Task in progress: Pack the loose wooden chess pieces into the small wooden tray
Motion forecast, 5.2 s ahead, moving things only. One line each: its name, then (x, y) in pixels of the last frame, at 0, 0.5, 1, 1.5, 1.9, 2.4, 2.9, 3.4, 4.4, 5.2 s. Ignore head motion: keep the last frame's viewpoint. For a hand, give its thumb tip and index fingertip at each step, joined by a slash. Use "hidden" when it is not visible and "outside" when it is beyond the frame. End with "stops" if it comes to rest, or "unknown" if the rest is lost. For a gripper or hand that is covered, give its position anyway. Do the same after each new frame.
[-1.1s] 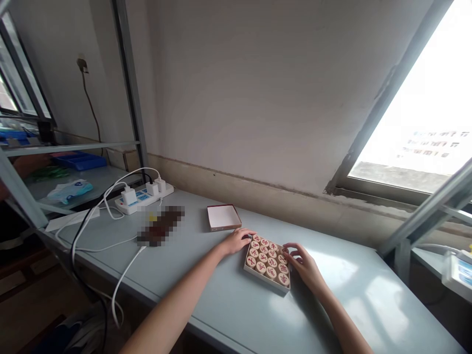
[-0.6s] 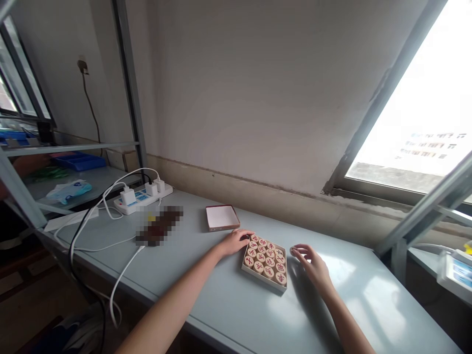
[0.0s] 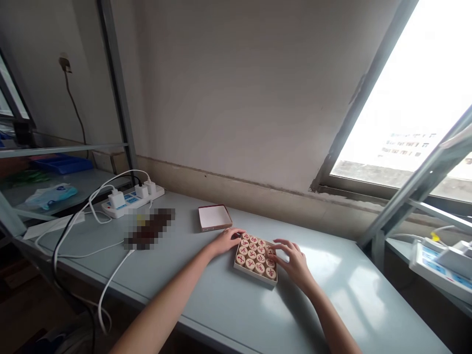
round wooden chess piece: (271, 253) (292, 255) (302, 258) (313, 260) stops
round wooden chess piece: (271, 263) (271, 263) (272, 261) (294, 262) (299, 264) (307, 266) (316, 269) stops
round wooden chess piece: (271, 272) (271, 272) (271, 272) (271, 272) (271, 272) (275, 270) (298, 271) (304, 273) (319, 277) (319, 277)
round wooden chess piece: (262, 243) (262, 243) (262, 243) (262, 243) (262, 243) (262, 243) (262, 243) (262, 243) (267, 249) (302, 251)
right hand: (271, 254)/(270, 252) (294, 252)/(301, 255) (270, 264)/(271, 263) (292, 257)/(302, 263) (277, 263)/(275, 261) (277, 270)/(278, 266) (299, 265)/(304, 264) (287, 252)/(281, 242) (269, 252)/(264, 246) (271, 263)/(262, 253)

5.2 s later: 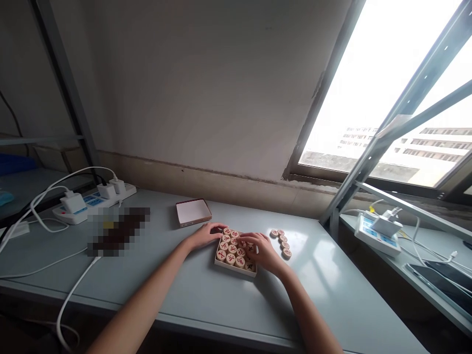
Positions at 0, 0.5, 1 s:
round wooden chess piece: (242, 243) (269, 235) (275, 238)
right hand: (247, 247)/(239, 240) (267, 235)/(265, 233) (248, 248)/(240, 241)

